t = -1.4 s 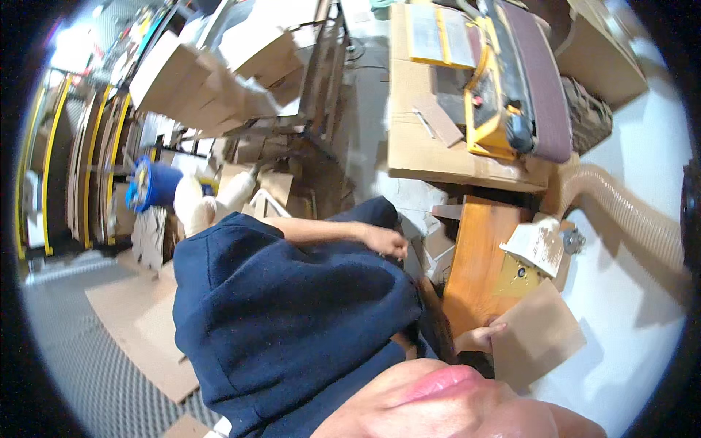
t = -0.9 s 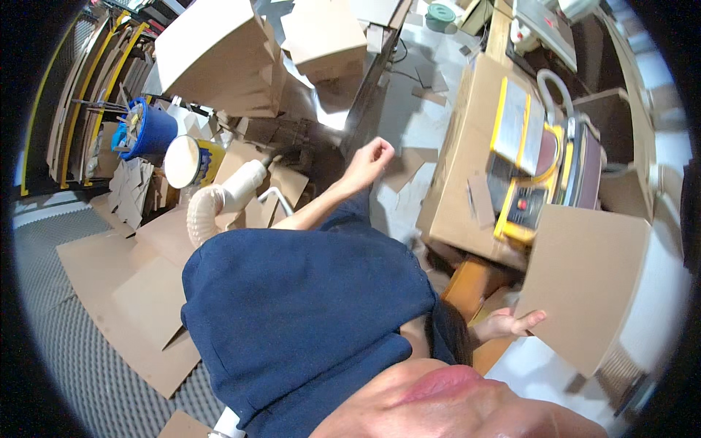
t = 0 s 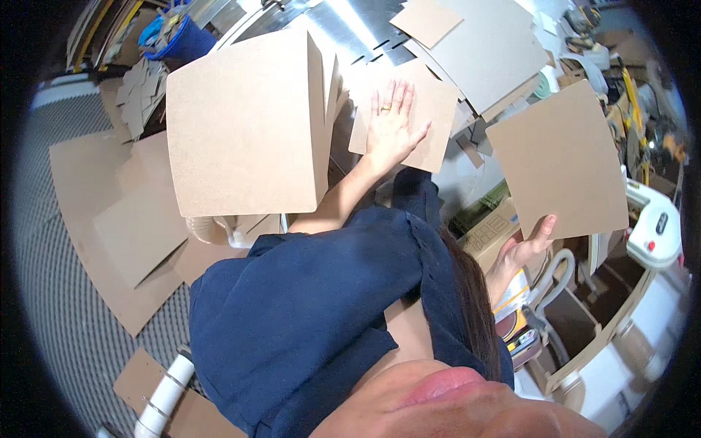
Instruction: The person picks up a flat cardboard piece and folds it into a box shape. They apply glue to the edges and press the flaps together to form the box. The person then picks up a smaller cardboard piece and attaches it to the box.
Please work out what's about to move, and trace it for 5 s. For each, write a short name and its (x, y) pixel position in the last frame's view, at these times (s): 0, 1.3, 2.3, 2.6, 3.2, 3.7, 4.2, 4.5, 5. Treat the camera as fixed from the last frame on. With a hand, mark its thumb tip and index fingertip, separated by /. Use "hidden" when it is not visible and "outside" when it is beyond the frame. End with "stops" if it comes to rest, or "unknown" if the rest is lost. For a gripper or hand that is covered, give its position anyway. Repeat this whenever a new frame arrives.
square tan cardboard box: (561, 166) (526, 41) (545, 7) (527, 5) (543, 4) outside (591, 11) outside outside
left hand: (429, 124)/(410, 84) (397, 97)/(382, 81) (401, 171)/(387, 185) (405, 173)/(390, 167) (419, 177)/(404, 173) (525, 64)/(501, 57) (524, 56)/(501, 44) (534, 12)/(514, 6) outside
right hand: (551, 219)/(559, 208) (547, 68)/(551, 71) (576, 29)/(559, 20) (563, 24)/(540, 13) (572, 24)/(553, 14) (597, 16)/(586, 13) (605, 29)/(599, 30) (584, 10)/(583, 12) outside

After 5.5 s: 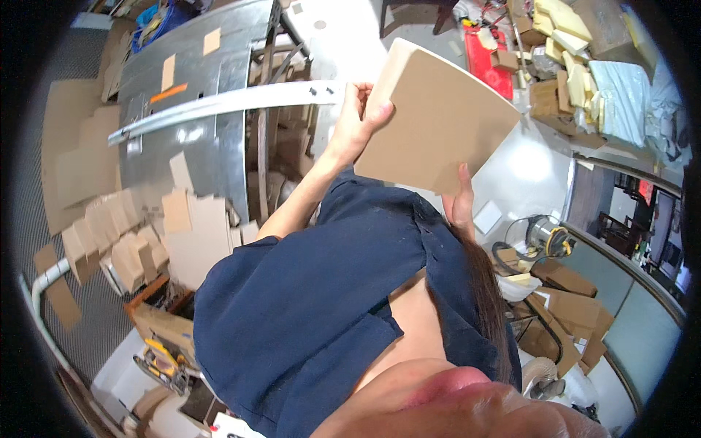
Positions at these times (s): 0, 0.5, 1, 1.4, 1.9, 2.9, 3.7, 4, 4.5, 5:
square tan cardboard box: (433, 120) outside outside outside outside outside hidden hidden hidden hidden
left hand: (390, 105)/(375, 89) outside outside outside unknown
right hand: (465, 164)/(448, 148) (465, 3)/(441, 1) outside outside outside outside (294, 44)/(307, 49) (333, 107)/(344, 112) (389, 218)/(391, 210) (419, 258)/(415, 244)

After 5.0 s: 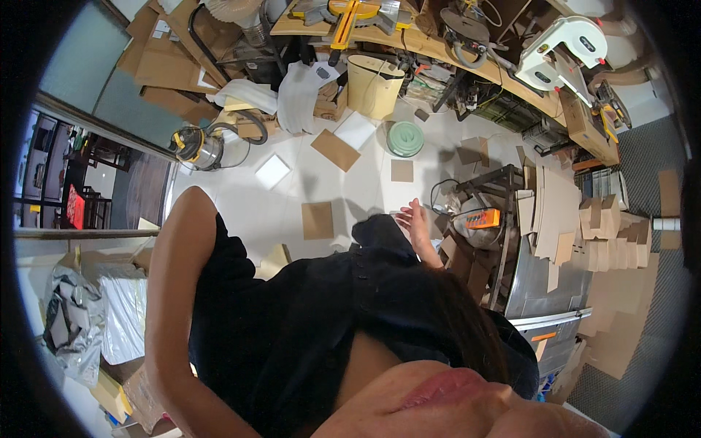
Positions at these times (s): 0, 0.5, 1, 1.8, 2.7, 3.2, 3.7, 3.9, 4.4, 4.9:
left hand: (279, 258)/(285, 246) (371, 25)/(372, 36) (403, 11)/(399, 9) (412, 24)/(410, 23) (440, 39)/(435, 42) (437, 244)/(432, 241) (433, 367)/(432, 362) (435, 413)/(435, 409) outside outside
right hand: (416, 199)/(408, 204) (451, 132)/(448, 134) (462, 200)/(457, 207) (427, 153)/(422, 164) (397, 202)/(391, 206) (385, 375)/(387, 380) unknown

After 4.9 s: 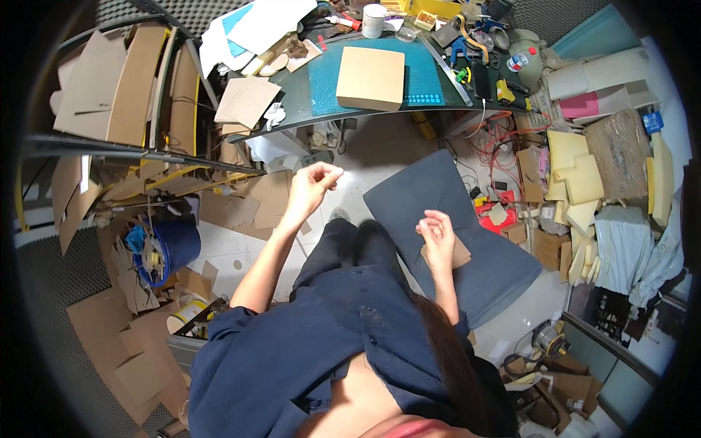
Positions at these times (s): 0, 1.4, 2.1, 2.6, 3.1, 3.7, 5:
square tan cardboard box: (370, 78) (380, 65) stops
red and white glue bottle: (344, 21) (344, 21) (344, 21) (344, 21) (344, 21) (344, 21) (328, 13)
left hand: (340, 173)/(339, 176) (337, 109)/(340, 114) (329, 96)/(328, 96) (327, 89)/(323, 91) (323, 90)/(320, 89) (328, 89)/(326, 89) (324, 86)/(320, 89)
right hand: (422, 222)/(428, 211) (399, 70)/(402, 64) (427, 52)/(427, 46) (438, 58)/(435, 51) (452, 84)/(452, 76) (442, 79)/(441, 71) (326, 23)/(326, 11)

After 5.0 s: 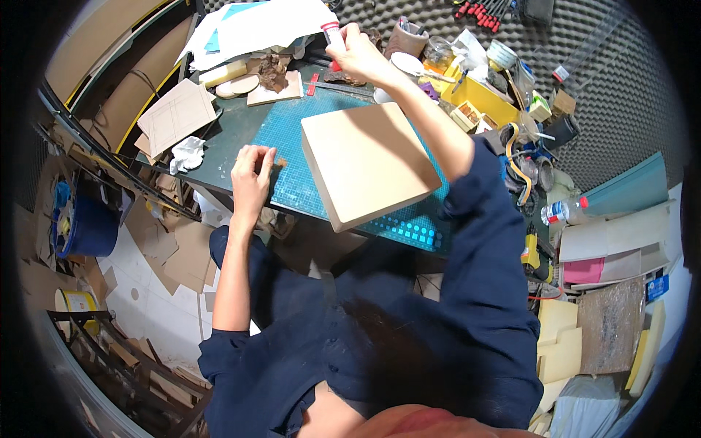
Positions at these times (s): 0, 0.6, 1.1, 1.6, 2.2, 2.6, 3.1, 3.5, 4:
red and white glue bottle: (335, 42) (393, 227) (395, 279) (401, 249) (396, 280) (386, 274) (399, 273) (466, 217) (454, 194)
left hand: (267, 153)/(261, 154) (405, 181)/(409, 184) (424, 253)/(412, 263) (423, 231)/(415, 236) (420, 278)/(411, 280) (400, 253)/(399, 260) (415, 269)/(408, 256) (346, 231)/(305, 195) (346, 229)/(322, 196)
right hand: (323, 55)/(333, 38) (367, 229)/(399, 203) (404, 283)/(369, 259) (382, 261)/(393, 235) (388, 304)/(389, 271) (373, 287)/(385, 253) (395, 286)/(405, 265) (462, 223)/(459, 209) (455, 199)/(451, 182)

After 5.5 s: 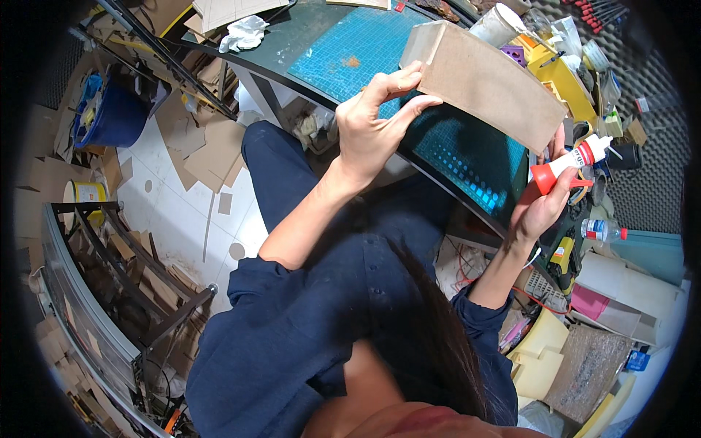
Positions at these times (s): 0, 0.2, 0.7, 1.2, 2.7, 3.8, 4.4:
square tan cardboard box: (482, 85) (483, 83) (485, 84) (485, 83) (524, 99) (510, 93) (492, 78)
left hand: (432, 102)/(415, 78) (433, 101)/(414, 69) (433, 103)/(423, 68) (437, 99)/(417, 73) (524, 146)/(554, 68) (472, 124)/(502, 100) (430, 75)/(409, 29)
right hand: (579, 168)/(568, 132) (578, 166)/(566, 131) (577, 168)/(564, 130) (577, 168)/(565, 130) (583, 170)/(577, 151) (580, 167)/(571, 144) (572, 171)/(559, 134)

